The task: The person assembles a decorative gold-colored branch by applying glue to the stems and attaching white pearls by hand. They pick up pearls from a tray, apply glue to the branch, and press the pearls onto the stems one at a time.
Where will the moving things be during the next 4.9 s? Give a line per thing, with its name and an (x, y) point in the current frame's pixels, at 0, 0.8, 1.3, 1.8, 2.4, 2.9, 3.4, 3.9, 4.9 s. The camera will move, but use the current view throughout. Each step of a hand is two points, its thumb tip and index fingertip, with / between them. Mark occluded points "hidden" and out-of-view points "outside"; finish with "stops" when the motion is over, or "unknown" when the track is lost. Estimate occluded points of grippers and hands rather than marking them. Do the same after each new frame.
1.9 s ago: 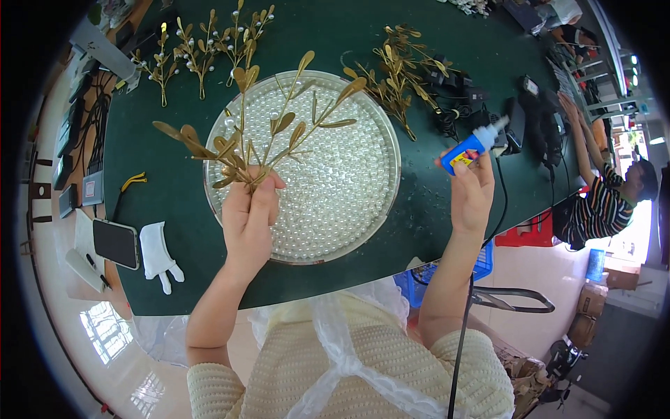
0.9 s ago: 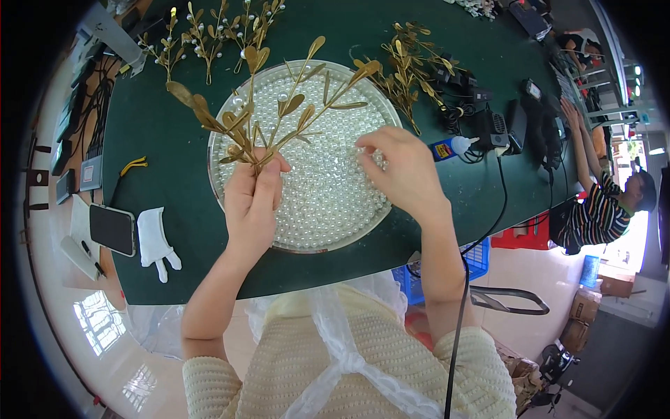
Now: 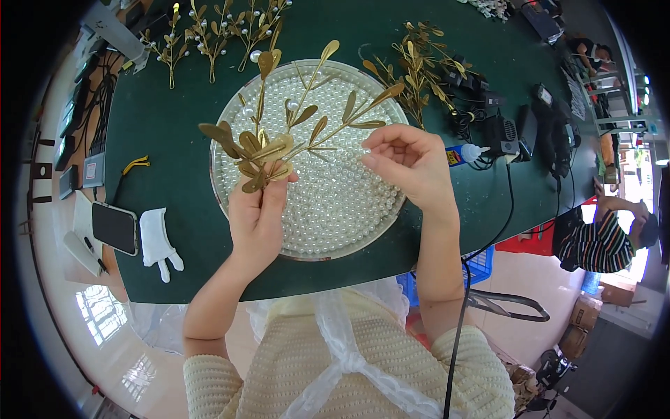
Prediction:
gold leafy branch: (285, 138) (291, 154) (290, 153) (291, 155) (292, 155) (280, 159) (276, 157) (276, 157) (285, 150)
white pearl: (367, 151) (363, 153) (358, 157) (354, 161) (346, 165) (339, 173) (336, 172) (337, 172) hidden
left hand: (279, 179)/(291, 176) (282, 185)/(291, 183) (277, 188)/(287, 181) (278, 190)/(285, 179) (279, 192)/(286, 181) (272, 185)/(280, 187) (275, 186)/(278, 186) (276, 186)/(278, 186) (276, 177)/(285, 187)
right hand: (366, 163)/(367, 148) (370, 159)/(363, 138) (361, 167)/(356, 145) (357, 175)/(356, 150) (351, 179)/(353, 152) (344, 184)/(349, 163) (342, 186)/(346, 162) (343, 184)/(346, 161) (473, 167)/(521, 159)

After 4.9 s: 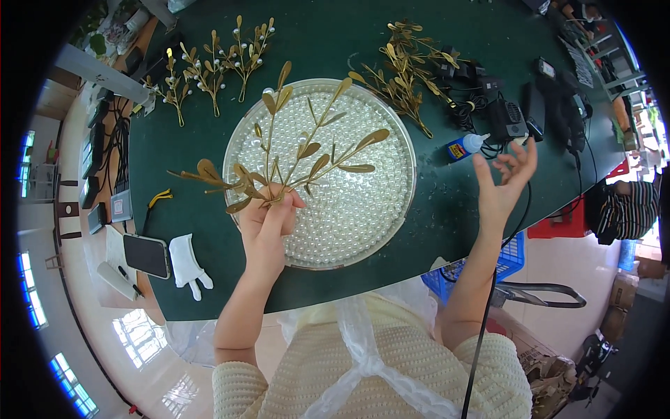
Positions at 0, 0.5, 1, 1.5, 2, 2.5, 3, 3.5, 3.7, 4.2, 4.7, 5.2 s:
gold leafy branch: (288, 170) (288, 162) (302, 170) (318, 174) (320, 176) (297, 158) stops
blue glue bottle: (464, 147) (464, 147) (464, 147) (464, 147) (464, 147) (464, 147) (469, 145) (492, 112) (476, 139) (447, 174) (441, 176) (440, 179)
left hand: (283, 195)/(293, 203) (290, 195)/(296, 216) (301, 200)/(304, 220) (307, 208)/(311, 216) (311, 211)/(311, 225) (293, 193)/(293, 213) (292, 192)/(292, 211) (294, 195)/(294, 216) (294, 196)/(294, 218) (298, 196)/(299, 216) stops
right hand: (477, 158)/(526, 140) (494, 149)/(501, 137) (383, 164)/(372, 173) (391, 190)/(384, 209) (394, 193)/(385, 211) (500, 155)/(495, 143) (464, 149)/(469, 144) (510, 126)/(477, 115) (500, 139)/(476, 129) (463, 175)/(449, 174) (449, 175)/(447, 176) (441, 181)/(446, 175)

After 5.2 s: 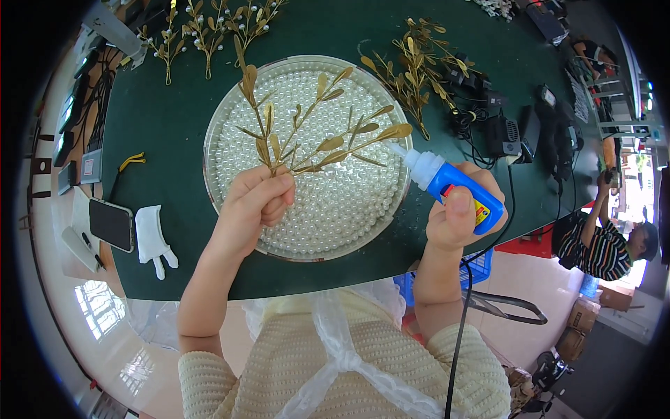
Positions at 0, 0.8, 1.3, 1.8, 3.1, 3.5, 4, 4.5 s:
gold leafy branch: (291, 138) (290, 138) (299, 156) (307, 181) (308, 185) (306, 183) (272, 160) (263, 150)
blue glue bottle: (452, 188) (449, 190) (499, 169) (482, 208) (474, 210) (478, 209) (497, 170) (470, 156)
left hand: (285, 176)/(284, 200) (284, 177)/(285, 200) (271, 184)/(280, 184) (278, 191)/(269, 205) (277, 195)/(267, 208) (276, 194)/(269, 205) (252, 182)/(257, 177) (252, 174)/(254, 167)
right hand: (450, 189)/(450, 182) (448, 193)/(449, 189) (515, 177)/(499, 183) (487, 207)/(477, 197) (460, 205)/(477, 185) (482, 204)/(478, 196) (476, 179)/(473, 162) (454, 167)/(466, 159)

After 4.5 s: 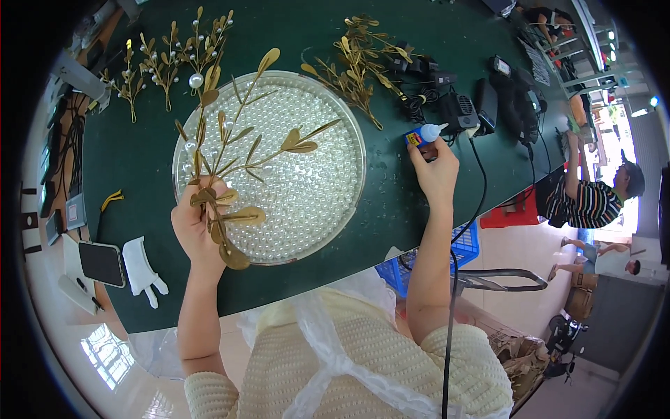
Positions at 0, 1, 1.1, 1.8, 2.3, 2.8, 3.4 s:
gold leafy branch: (224, 168) (230, 169) (230, 169) (231, 170) (231, 170) (230, 170) (243, 177)
left hand: (217, 191)/(219, 185) (214, 197)/(225, 190) (214, 197)/(225, 190) (216, 199)/(224, 192) (217, 196)/(224, 193) (218, 197)/(224, 192) (228, 194)/(232, 193)
right hand: (413, 151)/(424, 142) (336, 200)/(338, 193) (336, 200)/(338, 194) (337, 197)/(338, 189) (333, 199)/(332, 192) (335, 197)/(331, 192) (380, 172)/(385, 153)

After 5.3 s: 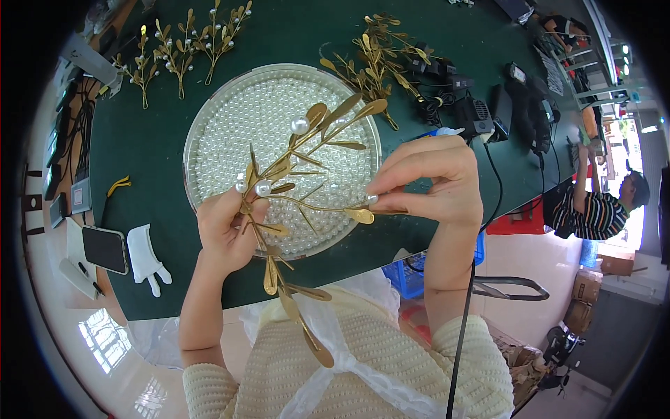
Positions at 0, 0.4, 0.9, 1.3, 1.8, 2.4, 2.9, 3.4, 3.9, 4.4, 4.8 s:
gold leafy branch: (283, 194) (262, 191) (259, 191) (259, 194) (259, 193) (260, 194) (260, 198) (311, 173) (306, 162) (304, 157) (301, 154)
white pearl: (372, 199) (360, 211) (354, 216) (357, 216) (360, 217) (358, 215) (356, 213) hidden hidden hidden hidden
left hand: (261, 202)/(253, 204) (253, 203)/(243, 204) (253, 201)/(242, 202) (255, 205)/(244, 199) (255, 204)/(243, 202) (254, 204)/(242, 206) (252, 208)/(243, 211) (274, 200)/(272, 197) (272, 194)/(272, 194) (271, 190)/(269, 189) (268, 191)/(268, 186)
right hand: (378, 201)/(379, 186) (372, 217)/(371, 200) (367, 220)/(365, 206) stops

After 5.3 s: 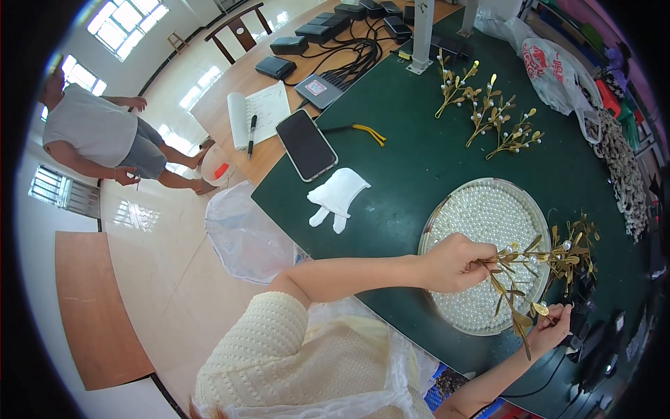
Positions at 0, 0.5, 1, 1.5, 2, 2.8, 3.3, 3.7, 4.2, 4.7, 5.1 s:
gold leafy branch: (517, 272) (518, 273) (503, 273) (499, 242) (514, 232) (522, 237) (516, 243) (499, 236) (488, 241) (490, 242) (493, 228)
blue glue bottle: (551, 325) (551, 325) (551, 325) (551, 325) (551, 325) (551, 325) (551, 325) (551, 325) (552, 329) (588, 311) (582, 301)
left hand: (480, 269)/(481, 268) (479, 270)/(480, 269) (476, 266)/(475, 266) (474, 246)/(471, 249) (485, 248)/(488, 249) (490, 255)/(489, 259) (484, 253)/(486, 256) (475, 247)/(484, 245) (474, 246)/(469, 249) (481, 250)/(476, 254) (479, 244)/(476, 253)

